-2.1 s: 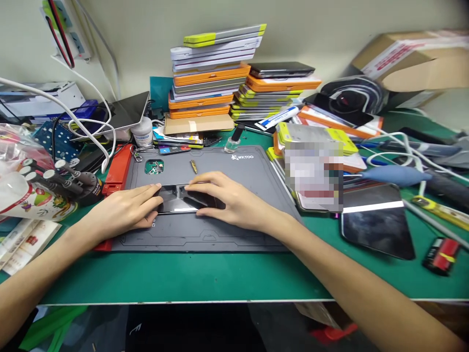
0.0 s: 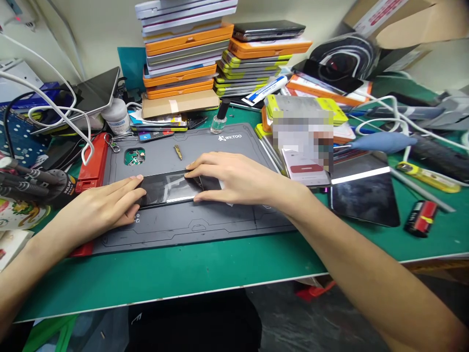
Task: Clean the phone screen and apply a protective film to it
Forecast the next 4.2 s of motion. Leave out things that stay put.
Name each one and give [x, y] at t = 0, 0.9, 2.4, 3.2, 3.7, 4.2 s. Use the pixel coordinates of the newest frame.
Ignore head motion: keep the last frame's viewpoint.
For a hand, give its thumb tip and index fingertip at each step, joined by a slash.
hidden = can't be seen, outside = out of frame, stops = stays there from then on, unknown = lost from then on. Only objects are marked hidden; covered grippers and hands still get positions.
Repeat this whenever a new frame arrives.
left hand: [133, 206]/[145, 197] [141, 212]/[143, 191] [143, 210]/[141, 178] [143, 210]/[142, 179] [142, 212]/[141, 179] [142, 208]/[139, 178]
right hand: [193, 199]/[186, 182] [192, 196]/[186, 180] [194, 195]/[187, 180] [193, 197]/[187, 181] [194, 187]/[186, 182] [206, 185]/[201, 169]

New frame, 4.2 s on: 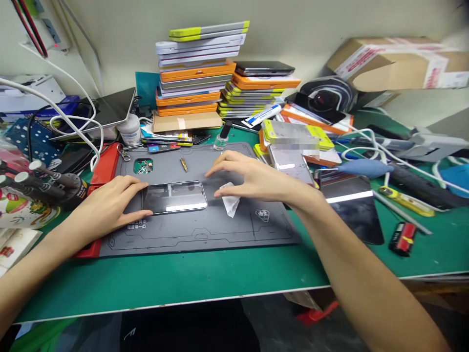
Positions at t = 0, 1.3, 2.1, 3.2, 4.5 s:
small white cleaning wipe: [229, 200] [191, 189] [182, 189] [209, 191] [209, 189]
left hand: [150, 213]/[147, 185] [147, 204]/[148, 187] [152, 210]/[149, 188] [152, 219]/[149, 188] [152, 222]/[142, 187]
right hand: [211, 195]/[206, 181] [196, 189]/[183, 191] [193, 190]/[177, 192] [202, 179]/[200, 183] [195, 179]/[202, 185]

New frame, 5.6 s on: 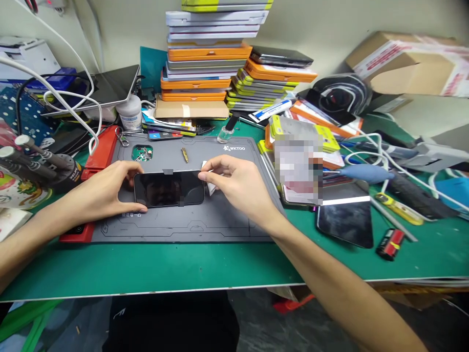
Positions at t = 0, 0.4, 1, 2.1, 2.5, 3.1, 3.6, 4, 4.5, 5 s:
right hand: [198, 174]/[203, 175] [199, 174]/[204, 175] [196, 176]/[204, 177] [197, 177]/[205, 179] [197, 176]/[204, 178] [197, 175]/[203, 178] [197, 175]/[203, 177] [198, 174]/[203, 175] [208, 177]/[211, 174] [208, 188]/[202, 190]

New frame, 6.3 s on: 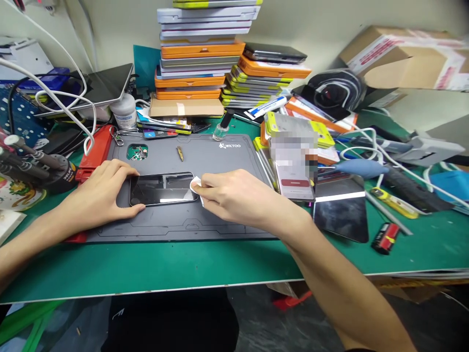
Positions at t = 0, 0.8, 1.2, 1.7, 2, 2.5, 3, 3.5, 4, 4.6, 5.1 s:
small white cleaning wipe: [196, 187] [197, 198] [199, 197] [182, 200] [150, 198] [154, 194] [146, 197] [139, 199] [145, 208] [197, 156] [194, 188]
left hand: [145, 205]/[138, 178] [146, 206]/[138, 179] [146, 208]/[138, 180] [147, 221]/[144, 180] [116, 169]/[133, 168] [131, 187]/[142, 187] [119, 186]/[140, 182] [117, 190]/[143, 187] [121, 188]/[143, 187] [135, 208]/[136, 188] [134, 208]/[137, 186]
right hand: [204, 192]/[197, 193] [204, 205]/[201, 208] [205, 204]/[201, 204] [187, 211]/[182, 210] [157, 211]/[159, 211] [156, 205]/[154, 205] [148, 210]/[146, 206] [144, 214]/[149, 215] [146, 220]/[143, 215] [200, 148]/[198, 157] [192, 194]/[198, 188]

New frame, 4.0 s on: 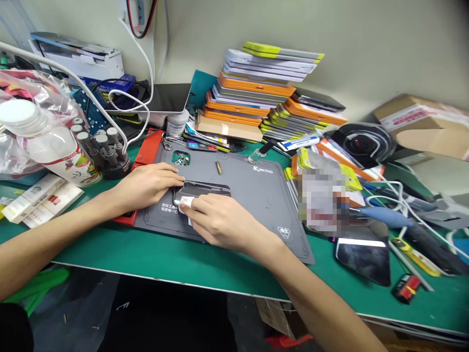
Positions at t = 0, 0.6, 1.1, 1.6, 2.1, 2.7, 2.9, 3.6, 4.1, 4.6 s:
small white cleaning wipe: [186, 204] [243, 169] [239, 197] [232, 200] [241, 195] [231, 196] [230, 195] [256, 189] stops
left hand: [168, 182]/[184, 185] [181, 202]/[178, 185] [180, 202]/[180, 183] [182, 202]/[181, 184] [183, 201]/[186, 185] [176, 199]/[188, 189] [174, 198]/[189, 189] [174, 198]/[193, 190] [174, 201]/[193, 192] [175, 203]/[193, 193]
right hand: [189, 215]/[183, 211] [246, 162]/[242, 170] [231, 201]/[240, 197] [225, 204]/[238, 197] [231, 197]/[244, 192] [223, 199]/[235, 195] [222, 199]/[235, 195] [245, 201]/[235, 189] [244, 206]/[233, 208] [242, 207]/[231, 208]

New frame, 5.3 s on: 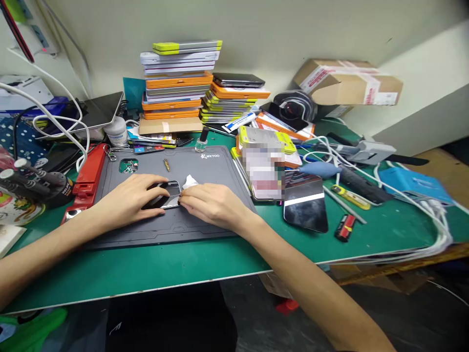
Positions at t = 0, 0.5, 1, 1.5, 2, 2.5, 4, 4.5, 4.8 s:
small white cleaning wipe: [190, 183] [183, 186] [176, 197] [175, 201] [185, 203] [170, 161] [189, 174] stops
glossy black phone: [305, 203] [305, 203] [305, 203] [305, 203] [305, 203] [305, 203] [304, 192] [300, 185] [298, 183]
left hand: [164, 210]/[167, 198] [164, 210]/[169, 195] [166, 210]/[168, 196] [167, 209]/[169, 194] [166, 208]/[168, 193] [165, 208]/[154, 184] stops
right hand: [186, 200]/[182, 203] [193, 185]/[184, 185] [190, 205]/[179, 201] [187, 208]/[177, 203] [200, 204]/[187, 200] [182, 163]/[175, 164] [295, 204]/[324, 180] [291, 189]/[317, 177] [285, 189]/[318, 176]

